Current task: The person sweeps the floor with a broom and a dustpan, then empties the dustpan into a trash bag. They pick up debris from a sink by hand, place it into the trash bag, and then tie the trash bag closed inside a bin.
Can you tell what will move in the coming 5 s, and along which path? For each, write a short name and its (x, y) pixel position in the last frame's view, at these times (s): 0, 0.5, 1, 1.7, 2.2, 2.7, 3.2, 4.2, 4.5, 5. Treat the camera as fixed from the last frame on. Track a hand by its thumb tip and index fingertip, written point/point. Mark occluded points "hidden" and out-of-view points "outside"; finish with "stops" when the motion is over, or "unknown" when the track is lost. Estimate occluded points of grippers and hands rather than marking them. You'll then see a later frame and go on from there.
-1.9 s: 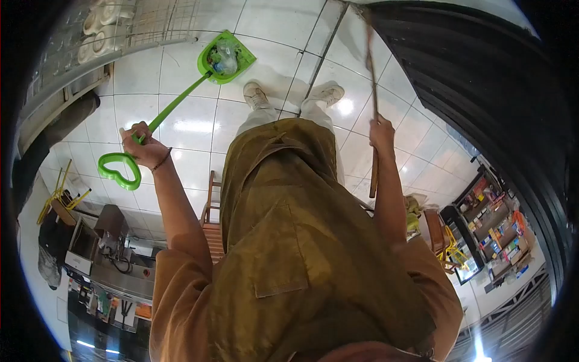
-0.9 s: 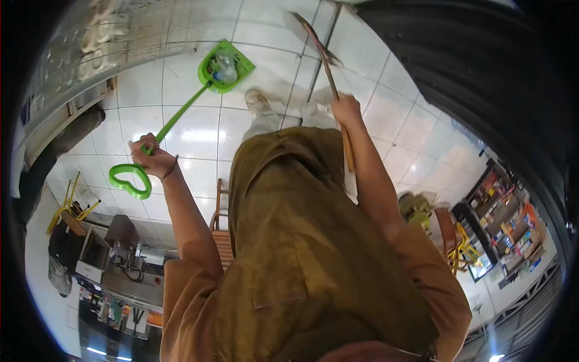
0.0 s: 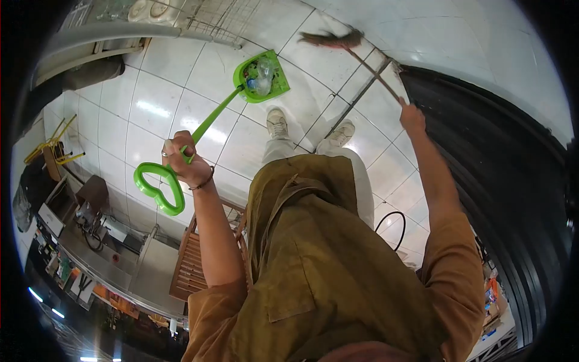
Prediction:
green long-handled dustpan: (257, 79) (267, 85) (256, 99) (257, 95) (270, 97) (278, 105) (225, 155) (228, 138) (275, 116) (335, 114)
wooden-handled broom: (373, 72) (323, 40) (374, 101) (379, 104) (369, 121) (357, 112) (307, 67) (368, 124) (370, 111) (393, 103)
left hand: (169, 147)/(186, 157) (170, 186)/(183, 192) (163, 182)/(175, 189) (170, 153)/(184, 162) (173, 148)/(192, 154) (165, 181)/(182, 183) (149, 258)/(164, 259) (156, 204)/(167, 212) (165, 168)/(175, 175) (225, 124)/(229, 134)
right hand: (406, 111)/(402, 98) (349, 58)/(342, 45) (392, 139)/(394, 128) (386, 143)/(384, 142) (381, 159)/(376, 159) (376, 159)/(377, 146) (326, 105)/(323, 95) (389, 171)/(387, 165) (372, 150)/(374, 146) (391, 140)/(391, 134)

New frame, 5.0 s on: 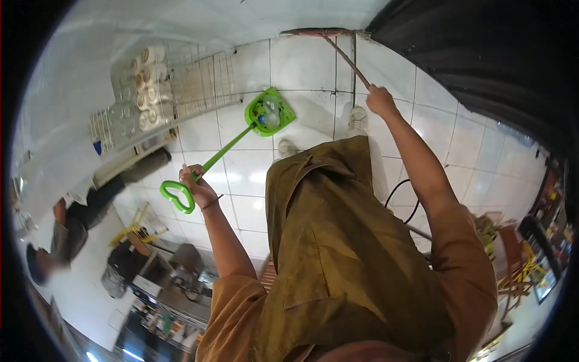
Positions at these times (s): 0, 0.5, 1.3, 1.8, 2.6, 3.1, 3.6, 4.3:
green long-handled dustpan: (268, 114) (221, 142) (251, 157) (263, 156) (241, 175) (249, 194) (240, 176) (208, 156)
wooden-handled broom: (347, 60) (320, 150) (322, 150) (320, 154) (308, 205) (295, 210) (281, 215) (254, 188)
left hand: (183, 171)/(194, 175) (160, 165)/(167, 171) (169, 157)/(177, 158) (168, 154)/(175, 152) (172, 154)/(180, 157) (174, 162)/(179, 164) (187, 132)/(188, 135) (189, 123)/(193, 129)
right hand: (372, 94)/(372, 88) (330, 201)/(334, 194) (321, 189)/(322, 186) (317, 195)/(316, 193) (289, 232)/(290, 230) (272, 230)/(272, 228) (259, 212)/(260, 212) (249, 205)/(247, 204)

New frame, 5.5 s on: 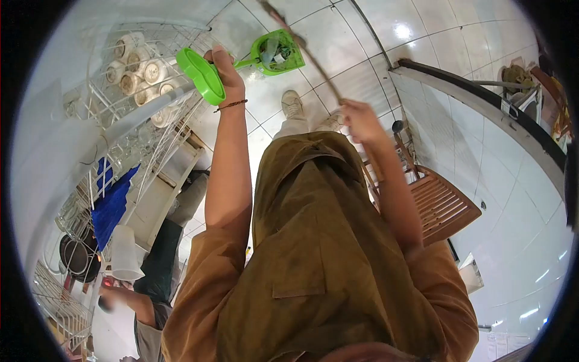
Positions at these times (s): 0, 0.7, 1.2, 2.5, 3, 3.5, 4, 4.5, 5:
green long-handled dustpan: (275, 53) (270, 63) (298, 85) outside hidden hidden hidden (557, 112) hidden
wooden-handled broom: (319, 70) (330, 26) (324, 79) (464, 60) (509, 51) (519, 65) (491, 69) (486, 77) hidden
left hand: (214, 48)/(227, 61) (214, 132)/(233, 129) (256, 163)/(271, 159) outside unknown
right hand: (344, 108)/(339, 112) (354, 50)/(361, 62) (352, 98)/(352, 100) (467, 90)/(460, 91) (520, 61)/(514, 53) (529, 84)/(529, 85) (491, 104)/(493, 105) (487, 33)/(486, 32) (554, 120)/(553, 124)

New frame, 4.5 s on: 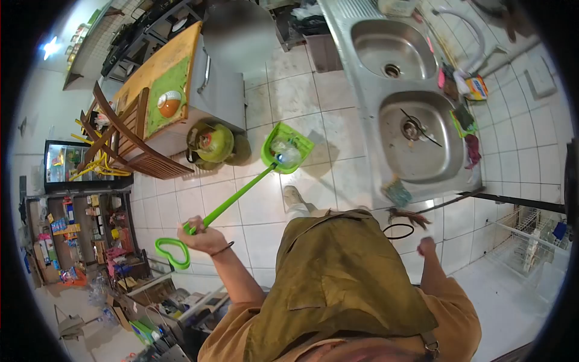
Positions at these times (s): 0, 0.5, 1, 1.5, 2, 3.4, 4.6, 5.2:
green long-handled dustpan: (286, 149) (193, 46) (235, 13) (283, 12) (282, 16) (231, 30) (260, 23) (270, 30)
grey bin lined with a black trash bag: (321, 41) (321, 41) (321, 41) (321, 41) (325, 31) (279, 61) (284, 62) (288, 65)
left hand: (177, 226)/(190, 227) (150, 87)/(156, 86) (229, 27)/(235, 12) (292, 38)/(297, 41) (298, 37)/(302, 37) (244, 66)/(246, 69) (290, 33)/(291, 32) (297, 36)/(299, 35)
right hand: (419, 248)/(422, 248) (326, 138)/(325, 125) (240, 32)/(244, 37) (267, 12)/(266, 22) outside/(255, 10) (179, 17)/(185, 28) outside/(196, 11) (211, 2)/(207, 14)

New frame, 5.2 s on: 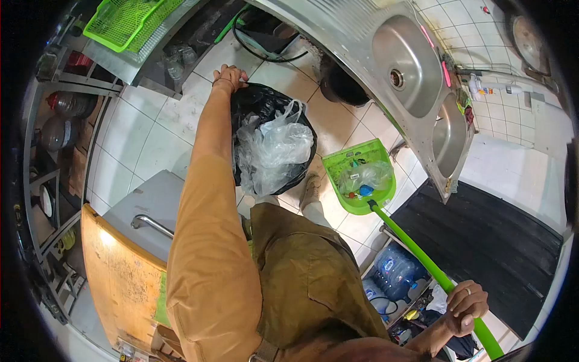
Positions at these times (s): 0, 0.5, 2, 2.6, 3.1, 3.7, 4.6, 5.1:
green long-handled dustpan: (361, 178) (365, 181) (386, 193) (379, 210) (348, 264) (248, 359) (224, 357) (228, 354)
grey bin lined with a black trash bag: (271, 138) (269, 141) (261, 140) (261, 140) (258, 144) (238, 152) (241, 163) (251, 168)
left hand: (244, 86)/(243, 81) (245, 83)/(245, 84) (232, 86)/(226, 80) (221, 191)/(216, 187) (227, 182)/(225, 184) (218, 189)/(217, 189) (244, 198)/(238, 198) (226, 201)/(219, 201)
right hand: (470, 318)/(462, 318) (469, 308)/(461, 311) (470, 308)/(462, 307) (484, 342)/(479, 336) outside outside outside outside

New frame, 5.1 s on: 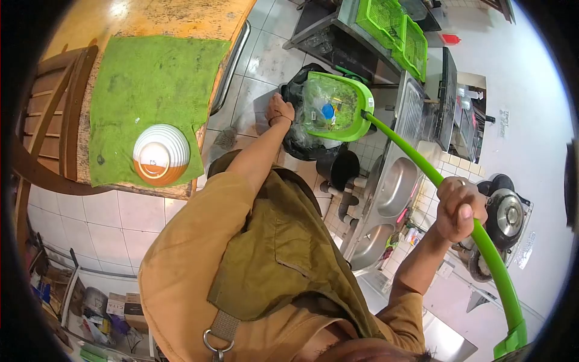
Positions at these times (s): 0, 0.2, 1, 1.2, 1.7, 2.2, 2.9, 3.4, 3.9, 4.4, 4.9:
green long-handled dustpan: (338, 108) (347, 114) (340, 145) (340, 161) (339, 175) (396, 154) (409, 241) (324, 324) (334, 297) (351, 294) (354, 291)
grey bin lined with a black trash bag: (299, 118) (302, 119) (305, 125) (305, 125) (305, 125) (315, 117) stops
left hand: (289, 103)/(281, 97) (290, 107)/(286, 100) (294, 99)/(292, 98) (294, 103)/(292, 102) (294, 100)/(292, 99) (298, 105)/(289, 104) (300, 97)/(287, 100) (310, 95)/(283, 95) (304, 173)/(290, 165) (308, 212)/(302, 204) (271, 294)/(265, 293)
right hand: (467, 207)/(461, 215) (471, 220)/(463, 222) (452, 275)/(454, 263) (430, 290)/(438, 276) (430, 305)/(429, 295) (455, 302)/(452, 294) outside outside (341, 321)/(336, 322) (347, 319)/(346, 318) (360, 305)/(358, 304)

